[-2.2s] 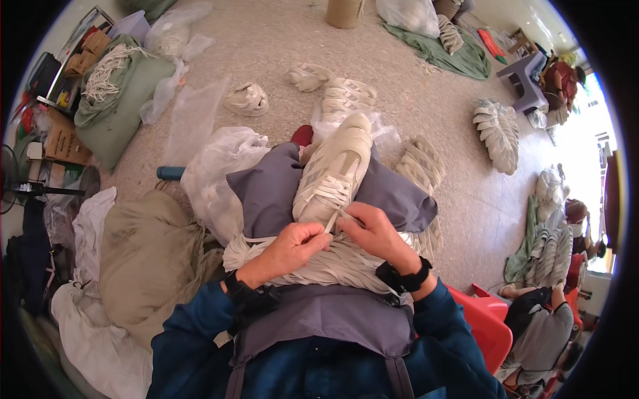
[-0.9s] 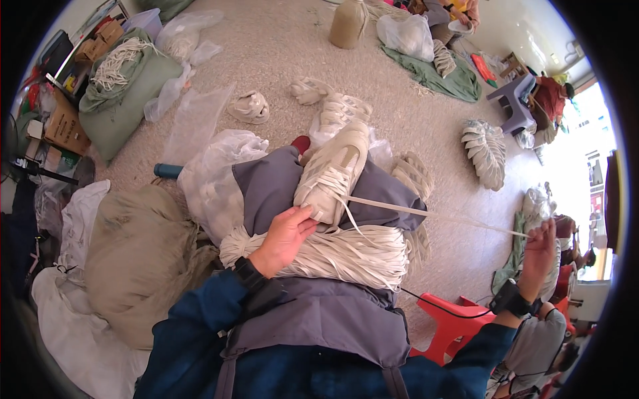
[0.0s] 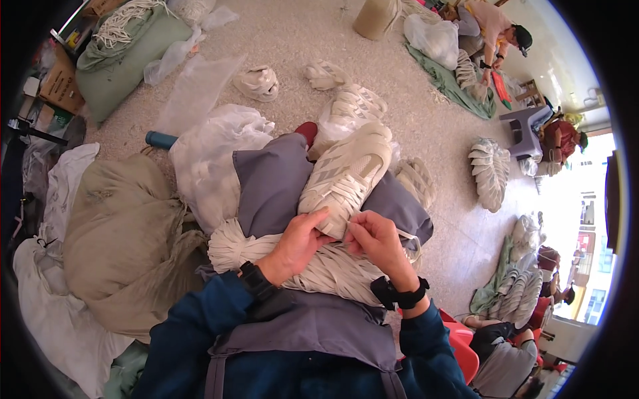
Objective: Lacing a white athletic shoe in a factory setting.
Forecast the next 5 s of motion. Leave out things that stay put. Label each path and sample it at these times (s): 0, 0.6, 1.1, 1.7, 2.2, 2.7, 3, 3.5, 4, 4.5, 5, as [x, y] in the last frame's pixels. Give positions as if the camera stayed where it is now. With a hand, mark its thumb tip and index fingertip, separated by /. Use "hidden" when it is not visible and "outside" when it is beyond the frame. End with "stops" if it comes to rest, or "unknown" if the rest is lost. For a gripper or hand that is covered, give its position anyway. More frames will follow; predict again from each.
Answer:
flat white shoelace: [346, 199] [348, 198] [348, 198] [345, 191] [344, 209] [344, 187] [334, 194] [342, 201] stops
left hand: [324, 208]/[340, 209] [328, 209]/[340, 206] [329, 210]/[339, 209] [330, 209]/[339, 208] [332, 213]/[341, 215] [311, 162]/[322, 178] [113, 80]/[135, 61] [312, 208]/[327, 189] [314, 191]/[322, 186] [165, 116]/[171, 113] [206, 119]/[206, 120]
right hand: [352, 228]/[348, 227] [353, 216]/[355, 218] [352, 218]/[355, 217] [347, 207]/[349, 205] [337, 176]/[342, 175] [345, 200]/[354, 175] [350, 225]/[369, 193] [348, 226]/[357, 229] [378, 229]/[380, 244] [495, 261]/[487, 271] [464, 248]/[463, 238]

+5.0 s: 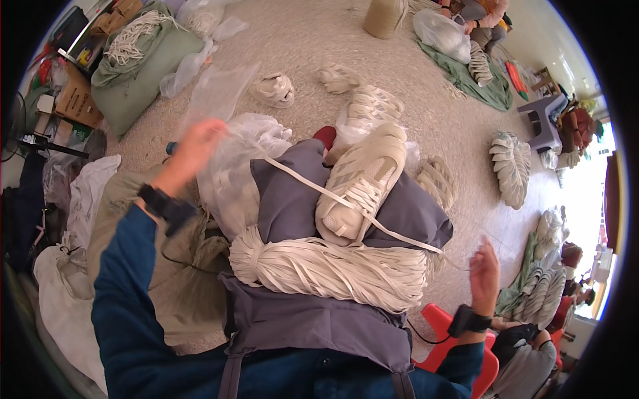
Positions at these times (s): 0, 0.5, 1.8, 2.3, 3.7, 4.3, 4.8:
flat white shoelace: [357, 205] [354, 195] [356, 201] [358, 202] [352, 188] stops
left hand: [221, 131]/[222, 132] [330, 197]/[329, 194] [337, 189]/[332, 187] [338, 197]/[337, 191] [350, 220]/[358, 208] [352, 217]/[356, 206] [354, 210]/[361, 206]
right hand: [485, 249]/[484, 238] [350, 235]/[349, 229] [379, 237]/[377, 234] [388, 230]/[388, 227] [375, 215]/[378, 215] [369, 212]/[373, 212] [354, 229]/[370, 214]

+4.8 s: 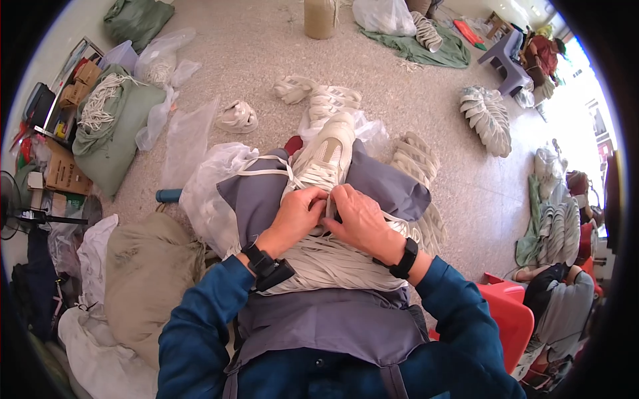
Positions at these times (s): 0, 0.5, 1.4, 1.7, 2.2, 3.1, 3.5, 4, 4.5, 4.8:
flat white shoelace: [315, 179] [314, 187] [315, 190] [316, 189] [300, 178] [328, 187] [320, 189] stops
left hand: [323, 201]/[329, 196] [227, 217]/[225, 210] [242, 206]/[237, 206] [223, 248]/[217, 246] [298, 200]/[294, 178] [300, 188]/[295, 187] [294, 173]/[298, 167] [297, 178]/[296, 173] [296, 189]/[307, 180] [296, 193]/[302, 185]
right hand: [327, 218]/[337, 201] [347, 191]/[349, 180] [333, 220]/[344, 215] [336, 219]/[335, 197] [320, 203]/[311, 191] [444, 227]/[445, 224] [351, 205]/[347, 194] [342, 202]/[339, 196] stops

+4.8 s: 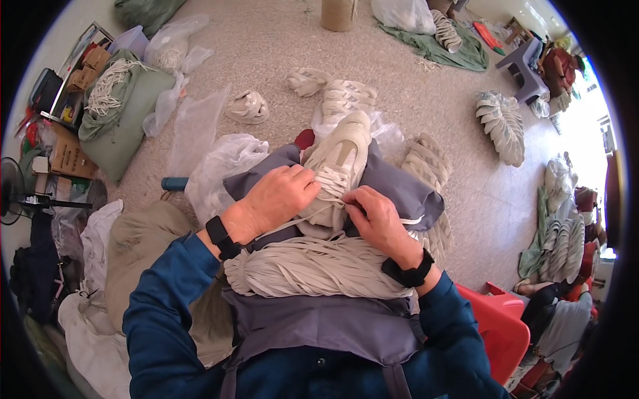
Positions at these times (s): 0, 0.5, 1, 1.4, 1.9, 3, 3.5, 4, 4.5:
left hand: [305, 194]/[312, 187] [297, 212]/[298, 209] [306, 190]/[298, 195] [305, 199]/[298, 193] [317, 204]/[316, 196] [333, 207]/[341, 206] [204, 170]/[209, 167] [169, 156]/[169, 159] [304, 186]/[301, 188]
right hand: [351, 207]/[348, 200] [351, 208]/[350, 202] [357, 217]/[366, 218] [401, 260]/[412, 261] [352, 305]/[355, 302] [355, 299]/[355, 295] [463, 237]/[451, 263] [531, 212]/[523, 210] [372, 227]/[364, 226]

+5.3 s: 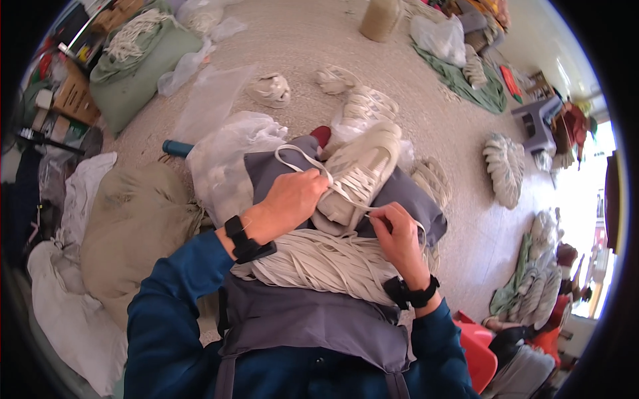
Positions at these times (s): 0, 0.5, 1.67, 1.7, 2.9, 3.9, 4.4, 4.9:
left hand: [325, 190]/[320, 188] [345, 226]/[349, 213] [350, 211]/[352, 211] [349, 210]/[351, 211] [340, 190]/[344, 161] [318, 210]/[319, 209] [239, 217]/[236, 215] [284, 225]/[281, 212]
right hand: [376, 218]/[377, 215] [366, 218]/[367, 217] [358, 227]/[367, 219] [356, 227]/[367, 217] [349, 236]/[353, 240] [351, 229]/[364, 226] [353, 228]/[364, 223] [362, 224]/[367, 207]

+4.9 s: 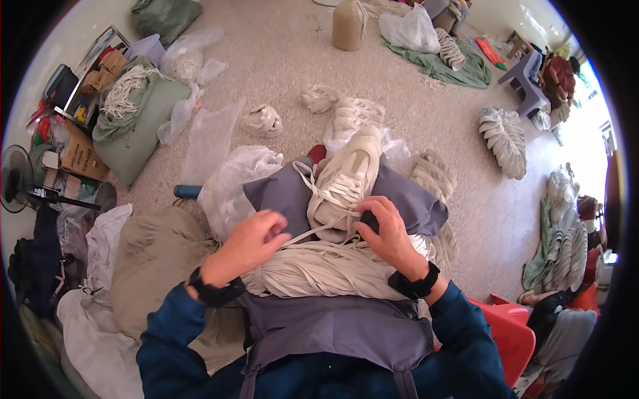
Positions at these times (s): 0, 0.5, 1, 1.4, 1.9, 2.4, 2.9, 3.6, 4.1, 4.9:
white athletic shoe: [345, 183] [349, 171] [352, 165] [353, 168] [353, 183] stops
flat white shoelace: [338, 198] [324, 192] [322, 186] [325, 188] [352, 195] [343, 198] stops
left hand: [286, 241]/[283, 229] [318, 208]/[313, 198] [318, 193]/[317, 190] [320, 192]/[314, 193] [325, 195]/[317, 195] [322, 185]/[322, 182] [330, 185]/[333, 185] [332, 201]/[328, 198] [323, 191]/[324, 187] [324, 193]/[325, 193]
right hand: [360, 227]/[361, 210] [338, 218]/[331, 206] [329, 201]/[328, 189] [329, 201]/[330, 192] [443, 229]/[443, 225] [366, 217]/[371, 190] [353, 222]/[364, 189] [362, 222]/[372, 220] [362, 234]/[375, 235] [399, 244]/[405, 240]

